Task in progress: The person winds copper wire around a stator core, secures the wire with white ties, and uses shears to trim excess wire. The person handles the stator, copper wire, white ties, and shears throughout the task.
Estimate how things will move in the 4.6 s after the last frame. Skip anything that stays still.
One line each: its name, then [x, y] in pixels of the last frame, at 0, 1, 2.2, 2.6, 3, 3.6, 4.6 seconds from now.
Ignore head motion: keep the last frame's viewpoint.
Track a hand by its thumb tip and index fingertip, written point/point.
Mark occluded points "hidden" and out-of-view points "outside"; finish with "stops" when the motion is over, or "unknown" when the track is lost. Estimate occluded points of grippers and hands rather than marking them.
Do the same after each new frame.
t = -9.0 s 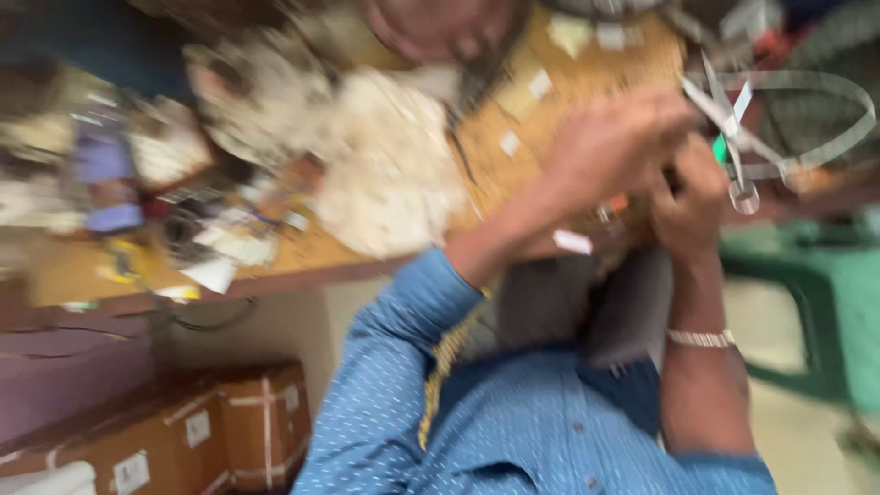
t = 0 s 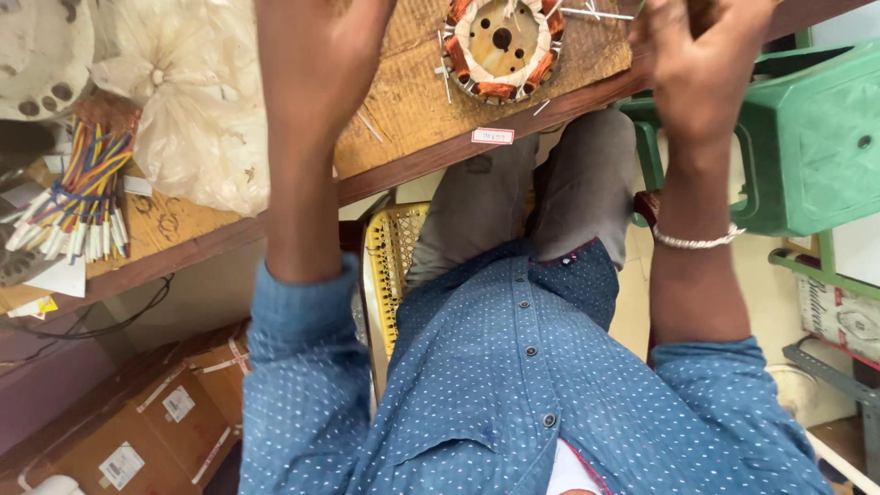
short white sleeve tie: [444, 66] [431, 75] [396, 10] [427, 23] [419, 49] [435, 116] [439, 26]
left hand: outside/[359, 4] [411, 114]/[433, 91] [373, 10]/outside [401, 17]/[406, 7] [403, 13]/outside [421, 123]/[403, 72] [428, 28]/[410, 7]
right hand: outside/[654, 2] [594, 32]/[591, 48] [493, 23]/[498, 17] [475, 40]/[487, 40] [477, 35]/[487, 32] [517, 35]/[519, 27] [486, 52]/[506, 52]

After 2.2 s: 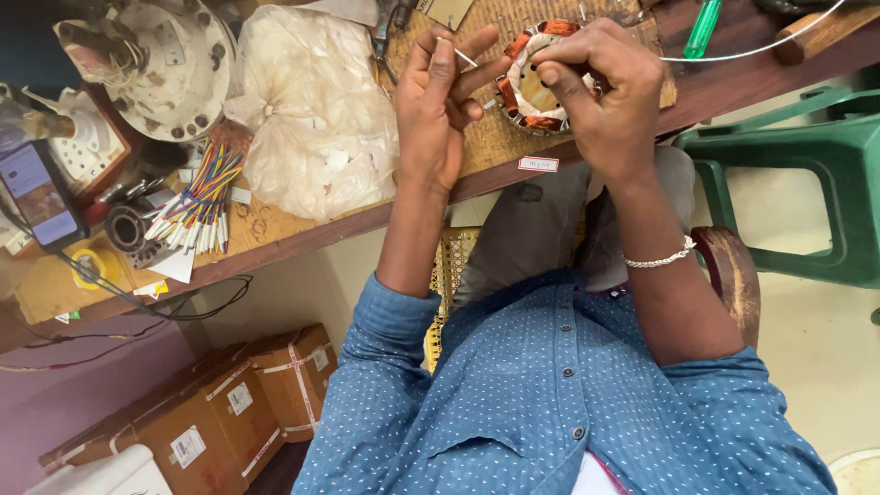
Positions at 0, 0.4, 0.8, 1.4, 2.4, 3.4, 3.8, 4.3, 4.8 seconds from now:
short white sleeve tie: [459, 54] [485, 65] [476, 85] [484, 141] [495, 67] [502, 69] [504, 74] [500, 82] [499, 84]
left hand: [440, 54]/[449, 45] [464, 60]/[469, 51] [465, 56]/[447, 17] [473, 146]/[461, 103] [486, 69]/[472, 51] [493, 69]/[482, 50] [493, 73]/[483, 52] [506, 93]/[487, 55] [504, 87]/[506, 77]
right hand: [539, 65]/[544, 60] [525, 79]/[535, 79] [526, 75]/[536, 72] [560, 75]/[565, 68] [534, 89]/[551, 89] [524, 93]/[546, 95] [527, 88]/[547, 92] [520, 81]/[531, 73] [522, 88]/[531, 74]

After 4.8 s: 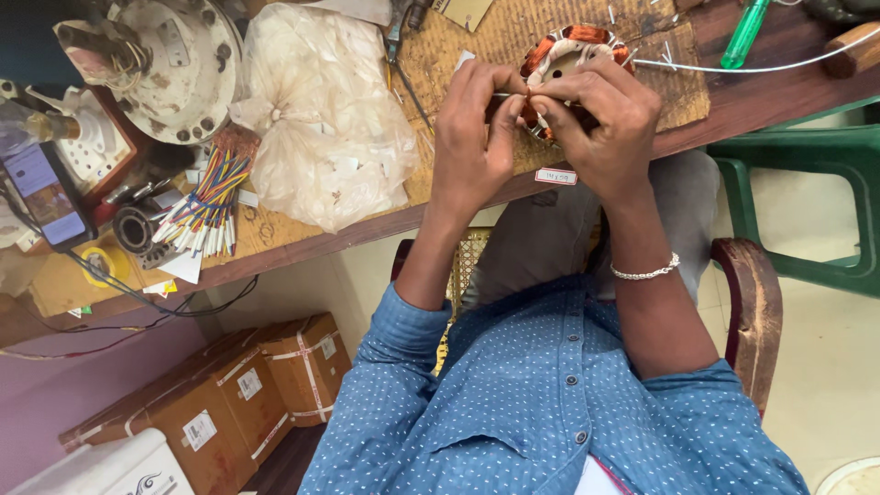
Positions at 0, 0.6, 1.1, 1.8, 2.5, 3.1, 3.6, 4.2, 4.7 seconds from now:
short white sleeve tie: [510, 95] [511, 104] [510, 107] [522, 110] [520, 111] [512, 110] [507, 112] [505, 101] [524, 112]
left hand: [516, 96]/[517, 86] [519, 107]/[521, 89] [524, 105]/[528, 91] [541, 107]/[539, 100] [536, 113]/[538, 98] [524, 110]/[528, 91] [525, 110]/[528, 94] [521, 108]/[519, 86] [533, 113]/[534, 95]
right hand: [534, 97]/[544, 83] [553, 96]/[562, 91] [556, 95]/[567, 92] [545, 102]/[563, 90] [544, 105]/[560, 91] stops

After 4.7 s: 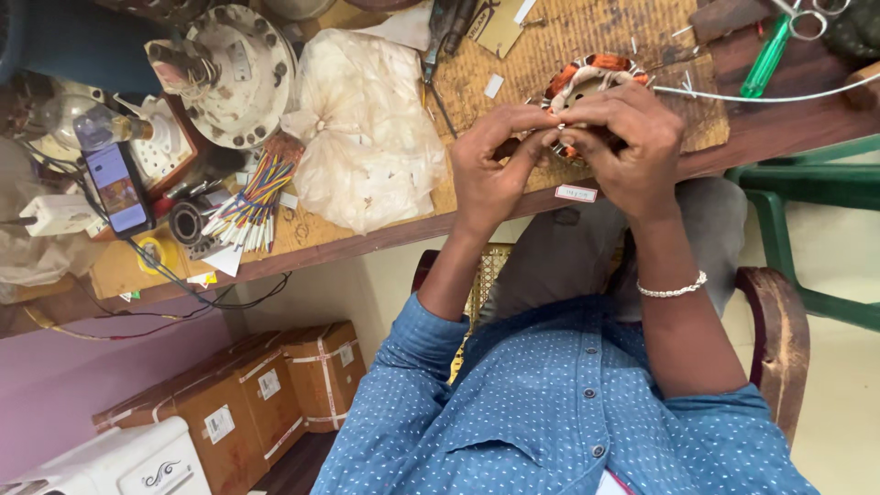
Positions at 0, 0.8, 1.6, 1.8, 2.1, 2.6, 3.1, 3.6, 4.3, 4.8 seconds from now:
copper-wound stator: [594, 99] [596, 108] [582, 109] [585, 105] [582, 111] [587, 120] [586, 119] [581, 113] stops
short white sleeve tie: hidden hidden [500, 112] [500, 112] [500, 112] [500, 112] [500, 112] [500, 112] [514, 103] [454, 41]
left hand: [550, 131]/[551, 115] [551, 136]/[558, 124] [513, 135]/[516, 123] [509, 129]/[512, 126] [547, 109]/[530, 108] [591, 94]/[576, 81] [585, 85]/[566, 77] [483, 67]/[475, 56] [502, 106]/[495, 96] [449, 49]/[451, 22]
right hand: [559, 129]/[571, 110] [566, 131]/[574, 122] [564, 127]/[570, 121] [556, 130]/[563, 122] [565, 124]/[571, 106] [593, 125]/[600, 111] [594, 127]/[606, 120] [679, 82]/[665, 81] [622, 74]/[642, 62] [663, 69]/[656, 65]

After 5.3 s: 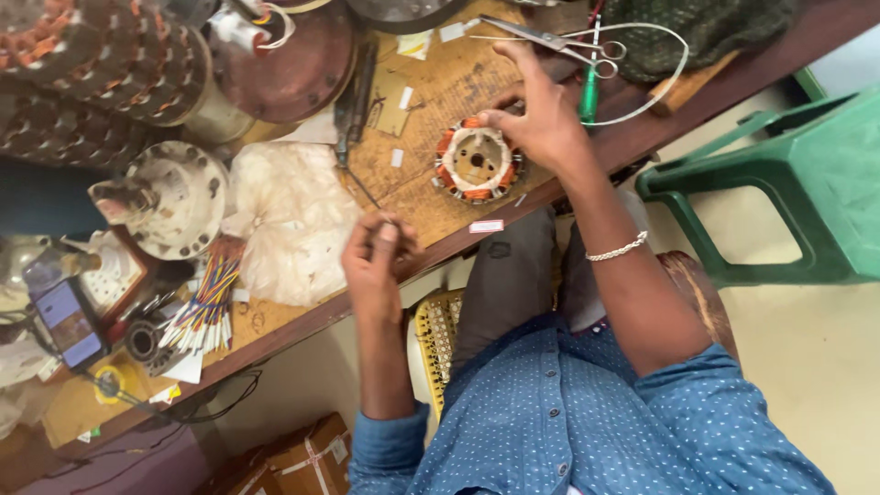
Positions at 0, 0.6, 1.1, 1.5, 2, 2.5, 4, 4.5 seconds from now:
short white sleeve tie: [386, 228] [450, 205] [451, 128] [455, 124] [455, 122] [454, 125] [463, 142] [450, 147]
left hand: [389, 226]/[392, 220] [469, 210]/[462, 198] [449, 130]/[450, 128] [447, 128]/[447, 126] [451, 125]/[450, 125] [451, 127]/[451, 127] [469, 144]/[441, 122] [457, 141]/[410, 122]
right hand: [483, 121]/[502, 50] [510, 118]/[506, 114] [527, 120]/[525, 124] [500, 142]/[499, 138] [489, 149]/[494, 146] [482, 156]/[488, 148] [489, 139]/[492, 134] [482, 131]/[488, 124]

